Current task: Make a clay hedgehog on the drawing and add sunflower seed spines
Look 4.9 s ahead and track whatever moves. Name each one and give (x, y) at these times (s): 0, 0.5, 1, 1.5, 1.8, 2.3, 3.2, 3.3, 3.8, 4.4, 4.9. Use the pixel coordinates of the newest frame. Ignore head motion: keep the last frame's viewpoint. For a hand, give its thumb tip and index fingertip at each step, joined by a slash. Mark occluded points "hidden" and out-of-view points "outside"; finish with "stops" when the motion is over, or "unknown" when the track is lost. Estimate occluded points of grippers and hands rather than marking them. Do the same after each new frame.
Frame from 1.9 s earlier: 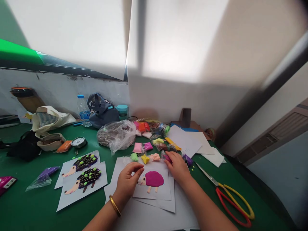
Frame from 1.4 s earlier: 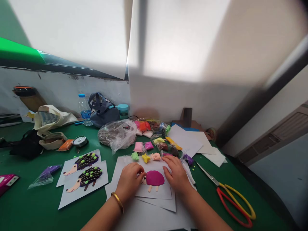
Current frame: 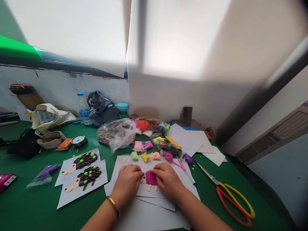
right hand: (157, 174)/(150, 173) (156, 175)/(150, 173) (156, 176)/(150, 174) (156, 176)/(149, 175) (156, 176)/(149, 174) (153, 180)/(148, 175) (154, 178)/(148, 174) (154, 178)/(148, 174) (154, 178)/(148, 174) (154, 178)/(148, 174) (151, 181)/(145, 175)

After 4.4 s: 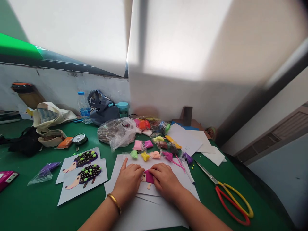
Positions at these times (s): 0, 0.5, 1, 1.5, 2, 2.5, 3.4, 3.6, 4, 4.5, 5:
right hand: (154, 177)/(148, 172) (151, 179)/(145, 174) (149, 179)/(144, 175) (151, 176)/(144, 170) (151, 176)/(145, 170) (159, 172)/(152, 169) (159, 173)/(152, 170) (153, 178)/(146, 172) (160, 172)/(152, 164) (157, 175)/(150, 170) (163, 173)/(154, 165)

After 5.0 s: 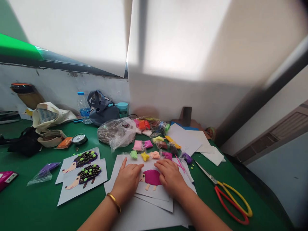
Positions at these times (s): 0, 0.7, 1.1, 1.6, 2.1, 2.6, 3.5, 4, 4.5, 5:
small bag of magenta clay: (167, 155) (167, 155) (167, 155) (167, 155) (167, 155) (167, 155) (162, 163) (158, 166) stops
left hand: (136, 173)/(145, 166) (129, 181)/(141, 176) (139, 189)/(146, 169) (139, 189)/(145, 169) (142, 203)/(147, 172) (143, 193)/(146, 170) (156, 168)/(156, 161) (155, 164)/(153, 162) (153, 166)/(150, 166) (150, 166)/(157, 162)
right hand: (162, 173)/(154, 165) (170, 180)/(161, 170) (171, 177)/(163, 168) (168, 180)/(164, 169) (168, 212)/(166, 178) (169, 188)/(165, 168) (163, 165)/(162, 157) (159, 168)/(156, 162) (158, 170)/(156, 164) (158, 170)/(156, 162)

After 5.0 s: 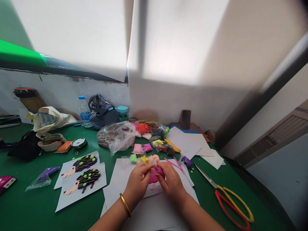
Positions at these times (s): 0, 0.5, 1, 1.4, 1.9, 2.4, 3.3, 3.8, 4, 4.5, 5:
small bag of magenta clay: (158, 171) (158, 171) (168, 156) (170, 159) stops
clear plastic bag of sunflower seeds: (117, 136) (117, 136) (117, 136) (117, 136) (117, 136) (117, 136) (120, 140) (119, 140) (115, 141) stops
left hand: (150, 170)/(157, 166) (156, 176)/(159, 168) (143, 166)/(144, 162) (148, 197)/(150, 169) (148, 197)/(151, 173) (149, 184)/(149, 171) (114, 141)/(112, 142) (118, 145)/(119, 143) (122, 143)/(121, 139) (123, 134)/(121, 133) unknown
right hand: (158, 175)/(155, 166) (159, 173)/(155, 166) (171, 160)/(168, 150) (168, 171)/(161, 167) (162, 182)/(157, 174) (161, 182)/(156, 172) (163, 177)/(158, 170) (163, 177)/(158, 170) (163, 177)/(158, 169) (163, 176)/(159, 169) (164, 180)/(160, 170)

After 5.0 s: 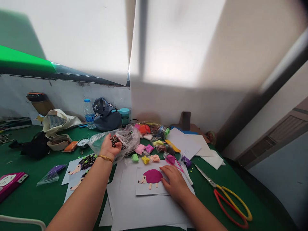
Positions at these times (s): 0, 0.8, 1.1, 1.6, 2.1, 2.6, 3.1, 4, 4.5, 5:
white card with magenta clay hedgehog: (152, 181) (154, 185) (155, 186) (155, 186) (155, 186) (155, 186) (158, 184) stops
handful of sunflower seeds: hidden (135, 161) (138, 160) (140, 164) (134, 165) stops
single sunflower seed: hidden hidden hidden hidden hidden (160, 162) (166, 169) (164, 167) stops
right hand: (163, 178)/(160, 168) (165, 177)/(159, 172) (167, 177)/(160, 174) (169, 178)/(161, 175) (152, 166)/(150, 166) (164, 165)/(159, 162) (168, 169)/(166, 169) (167, 168)/(163, 165) (167, 170)/(162, 168) (167, 170)/(162, 169)

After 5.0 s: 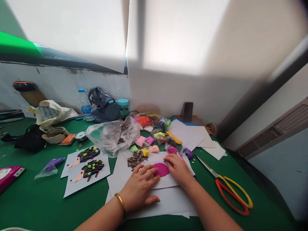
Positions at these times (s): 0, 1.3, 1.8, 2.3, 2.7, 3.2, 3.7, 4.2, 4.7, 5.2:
small bag of dark brown clay: (171, 142) (170, 144) (163, 167) (162, 169) (161, 170) (162, 166) (163, 168) (164, 168) (164, 167) (167, 147)
left hand: (158, 202)/(162, 179) (151, 175)/(154, 173) (156, 166)/(156, 164) (158, 169)/(155, 168) (159, 167)/(156, 167) (156, 167)/(159, 165) (158, 170)/(159, 170) (156, 167)/(157, 170) (154, 165)/(155, 169) (152, 159)/(152, 164)
right hand: (168, 161)/(163, 160) (173, 146)/(171, 141) (163, 170)/(159, 163) (160, 172)/(158, 166) (163, 170)/(158, 167) (164, 168)/(160, 165) (163, 168)/(160, 169) (162, 168)/(160, 169) (163, 166)/(161, 167) (172, 151)/(167, 143)

